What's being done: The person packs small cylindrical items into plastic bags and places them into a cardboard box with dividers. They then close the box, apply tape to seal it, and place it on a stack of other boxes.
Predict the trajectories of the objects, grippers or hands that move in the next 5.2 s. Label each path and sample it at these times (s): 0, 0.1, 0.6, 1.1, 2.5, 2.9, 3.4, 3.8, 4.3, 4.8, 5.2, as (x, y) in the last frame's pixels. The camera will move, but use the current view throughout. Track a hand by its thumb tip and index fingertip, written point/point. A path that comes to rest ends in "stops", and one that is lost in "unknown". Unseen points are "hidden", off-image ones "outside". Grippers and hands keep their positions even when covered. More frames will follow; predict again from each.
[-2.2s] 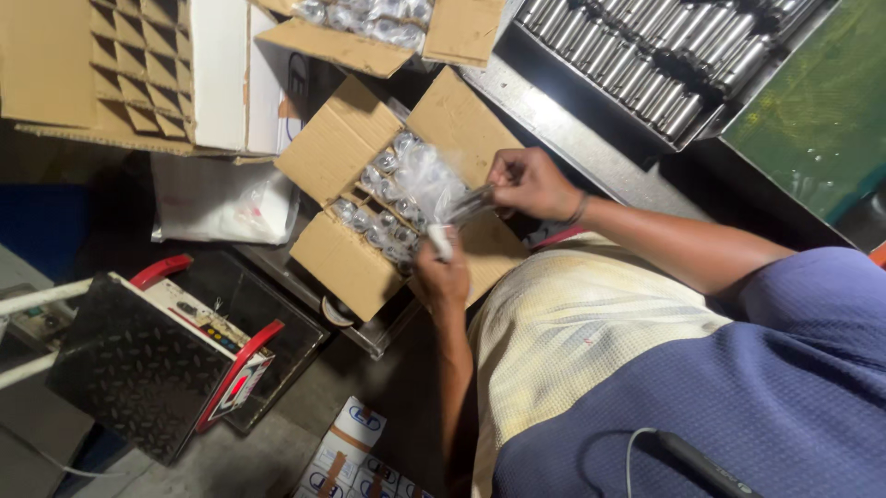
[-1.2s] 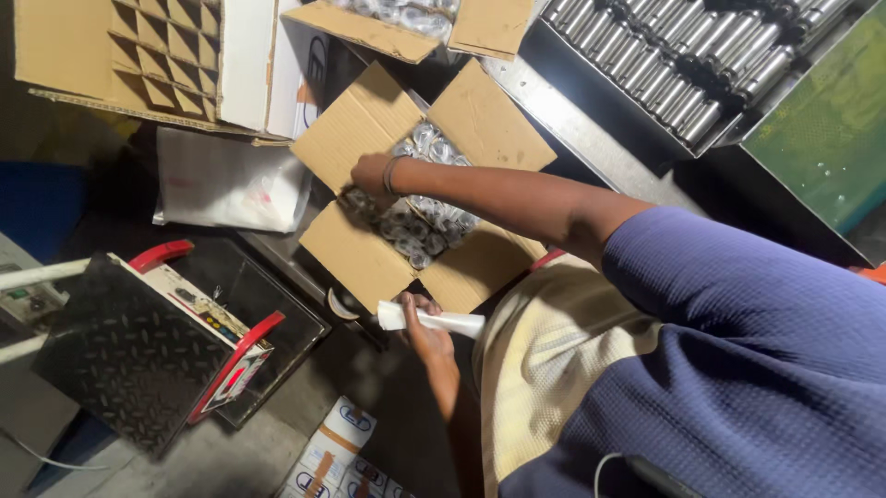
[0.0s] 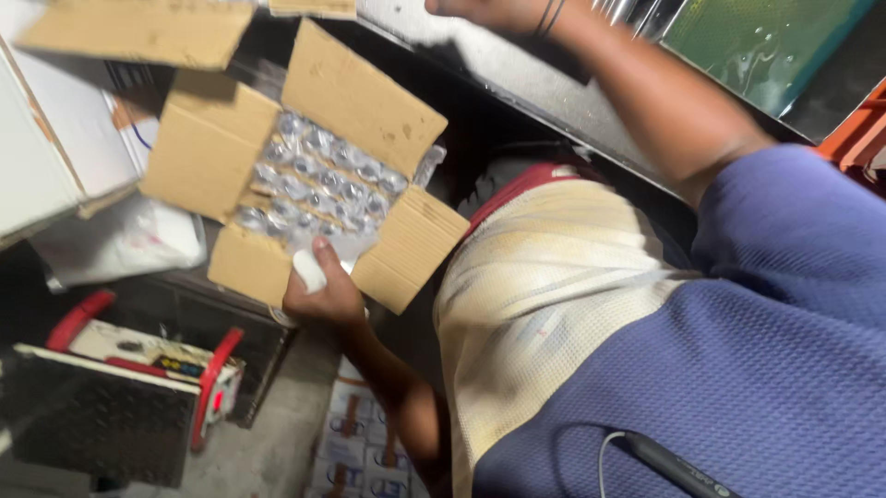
cardboard box of bagged metal pins: (318, 180) (318, 180) (318, 180) (318, 180) (318, 180) (319, 180) (335, 203) (334, 213) (346, 220) (351, 219) (362, 207)
rolled white bundle of bags: (310, 270) (347, 251) (321, 290) (355, 250) (398, 275) (377, 268) (309, 281) (316, 291) (279, 302) (348, 253) (389, 253)
small clear plastic bag: (341, 249) (359, 230) (325, 219) (365, 175) (273, 165) hidden hidden hidden hidden hidden hidden
left hand: (332, 234)/(332, 244) (359, 216)/(362, 231) (338, 259)/(332, 275) (363, 226)/(362, 230) (408, 265)/(399, 271) (361, 231)/(355, 229) (329, 248)/(271, 263) (328, 255)/(260, 284) (321, 263)/(278, 277) (351, 224)/(307, 210) (406, 203)/(369, 192)
right hand: (419, 34)/(418, 20) (415, 130)/(389, 107) (470, 79)/(450, 55) (516, 45)/(510, 27) (262, 166)/(263, 148) (430, 151)/(414, 156) (363, 133)/(316, 96) (294, 170)/(264, 100) (378, 213)/(356, 184) (407, 220)/(364, 154) (343, 229)/(329, 215)

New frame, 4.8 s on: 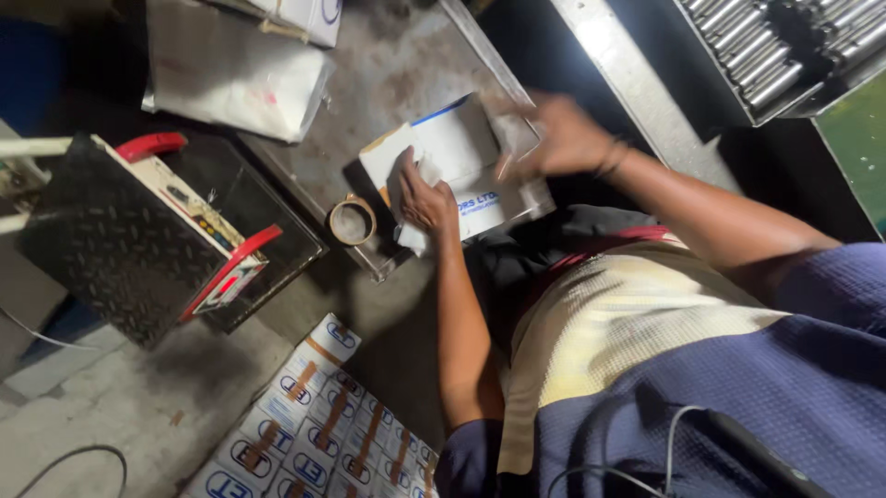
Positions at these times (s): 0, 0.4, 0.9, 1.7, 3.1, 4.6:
brown tape roll: (352, 221) (352, 221) (456, 127) (453, 165) (429, 161) (370, 243)
rolled white bundle of bags: (418, 205) (450, 224) (454, 212) (447, 216) (445, 217) (409, 273)
left hand: (432, 181)/(405, 149) (488, 186)/(463, 160) (466, 172)/(443, 167) (472, 173)/(434, 171) (477, 175)/(443, 181) (413, 246)/(395, 253)
right hand: (504, 188)/(492, 118) (423, 182)/(416, 165) (439, 101)/(437, 109) (456, 166)/(462, 167) (389, 116)/(397, 100) (463, 124)/(459, 90)

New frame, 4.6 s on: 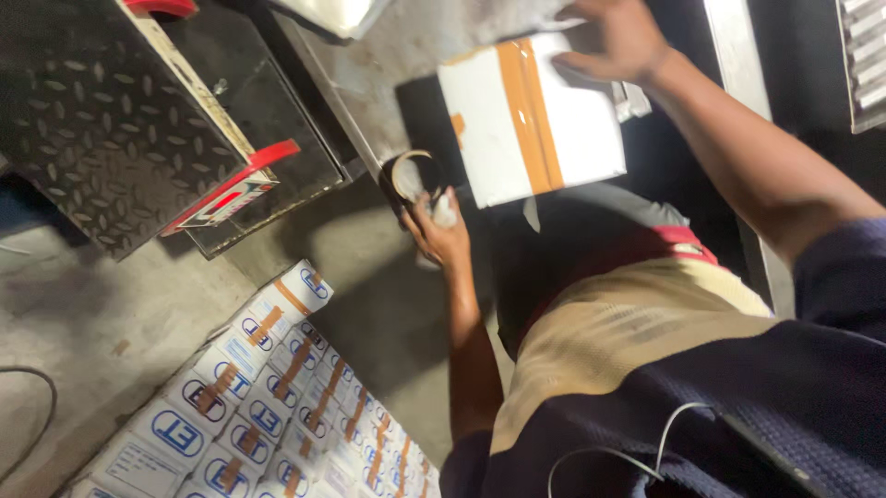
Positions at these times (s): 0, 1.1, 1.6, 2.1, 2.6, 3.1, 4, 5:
cardboard box of bagged metal pins: (533, 118) (214, 126) (218, 131) (307, 141) (394, 317) (299, 302) (298, 291) (298, 291)
brown tape roll: (413, 177) (429, 161) stops
rolled white bundle of bags: (439, 221) (262, 253) (193, 253) (201, 232) (361, 336) (371, 373) (314, 335) (413, 201)
left hand: (450, 192)/(427, 196) (216, 214)/(216, 217) (173, 224)/(174, 225) (206, 230)/(209, 213) (359, 327)/(372, 318) (372, 362)/(375, 356) (319, 324)/(314, 328) (428, 198)/(415, 164)

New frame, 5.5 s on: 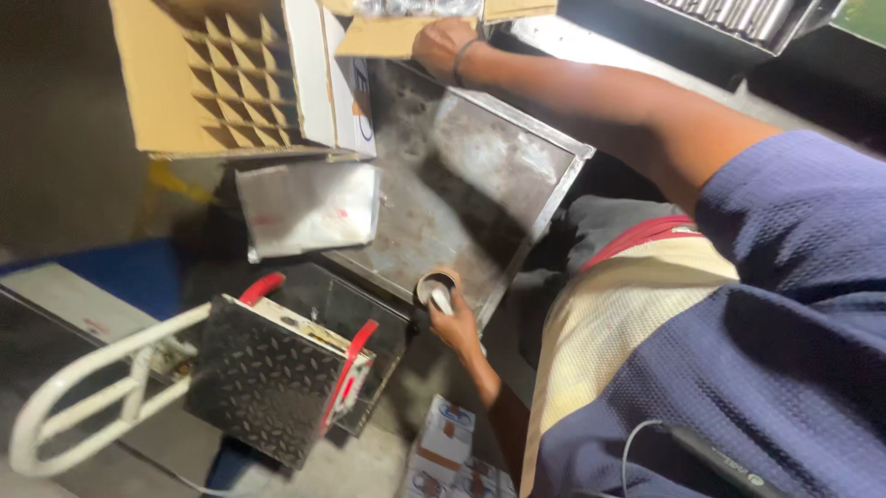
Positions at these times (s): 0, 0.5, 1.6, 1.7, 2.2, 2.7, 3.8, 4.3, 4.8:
cardboard box of bagged metal pins: (415, 14) (439, 91) (455, 201) (462, 208) (465, 230) (379, 292) (284, 351) stops
empty cardboard box with dividers: (256, 76) (262, 164) (305, 151) (302, 148) (293, 172) stops
flat pack of plastic bags: (309, 208) (309, 208) (309, 208) (309, 208) (309, 208) (305, 223) (260, 258) (220, 261) (227, 273)
rolled white bundle of bags: (444, 303) (380, 261) (277, 170) (289, 158) (389, 304) (380, 284) (321, 302) (258, 283) (300, 416)
left hand: (454, 285)/(437, 284) (362, 228)/(337, 237) (301, 144)/(241, 129) (302, 124)/(249, 111) (375, 260)/(358, 268) (360, 240)/(356, 254) (291, 282)/(307, 277) (194, 273)/(203, 267) (273, 397)/(276, 392)
right hand: (419, 56)/(421, 53) (457, 131)/(459, 129) (506, 193)/(509, 186) (517, 215)/(518, 207) (564, 242)/(539, 234) (464, 267)/(445, 242) unknown

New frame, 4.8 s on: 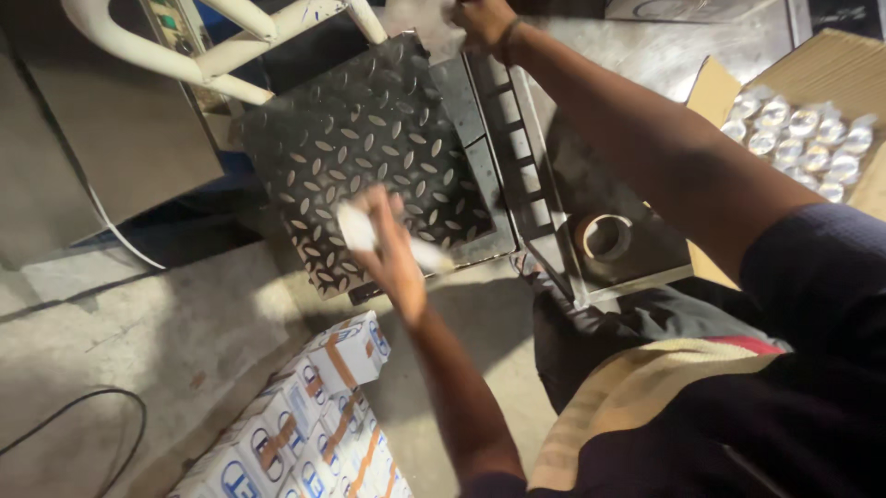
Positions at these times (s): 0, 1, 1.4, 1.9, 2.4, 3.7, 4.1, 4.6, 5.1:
cardboard box of bagged metal pins: (796, 149) (840, 192) outside (829, 234) (787, 231) (876, 253) (839, 241) (822, 238) (842, 244)
brown tape roll: (604, 237) (604, 237) hidden hidden hidden (694, 174) (704, 208) (693, 212) (697, 217)
flat pack of plastic bags: (426, 19) (446, 26) stops
rolled white bundle of bags: (388, 241) (631, 301) (608, 238) (554, 219) (571, 217) (633, 266) (631, 255) (621, 256) (625, 259)
left hand: (379, 197)/(376, 195) (650, 308)/(645, 288) (645, 190)/(627, 183) (588, 231)/(547, 192) (608, 216)/(596, 190) (697, 242)/(691, 219) (691, 241)/(680, 230) (678, 243)/(673, 244) (691, 241)/(677, 233)
right hand: (426, 34)/(417, 3) outside (756, 249)/(746, 245) (702, 251)/(749, 201) (646, 246)/(662, 210) (700, 205)/(692, 188) (715, 249)/(715, 230) (717, 243)/(709, 237) (718, 252)/(712, 239)

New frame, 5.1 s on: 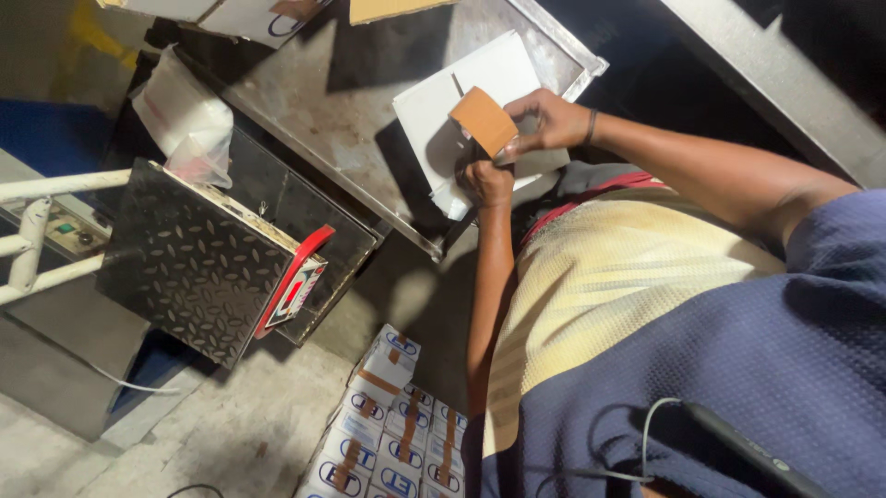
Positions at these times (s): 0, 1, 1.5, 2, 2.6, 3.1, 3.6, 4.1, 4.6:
cardboard box of bagged metal pins: (476, 119) (476, 119) (476, 119) (481, 126) (484, 131) (481, 148) (476, 130) (485, 145) (485, 145)
brown tape roll: (485, 122) (486, 113) (481, 117) (489, 121) (468, 119) (519, 251) (514, 206) (518, 204) (537, 198)
rolled white bundle of bags: (462, 191) (471, 178) (470, 180) (473, 181) (470, 184) (523, 258) (529, 240) (515, 240) (451, 290)
left hand: (509, 139)/(489, 142) (517, 133)/(497, 146) (520, 134)/(496, 142) (521, 132)/(491, 136) (506, 129)/(463, 135) (510, 172)/(484, 174) (533, 185)/(517, 184) (530, 194)/(520, 191) (462, 279)/(456, 288)
right hand: (507, 145)/(497, 136) (503, 77)/(496, 71) (520, 128)/(517, 120) (461, 92)/(458, 77) (417, 71)/(444, 63) (395, 115)/(427, 98) (394, 115)/(402, 88) (514, 187)/(522, 190) (516, 203)/(520, 202)

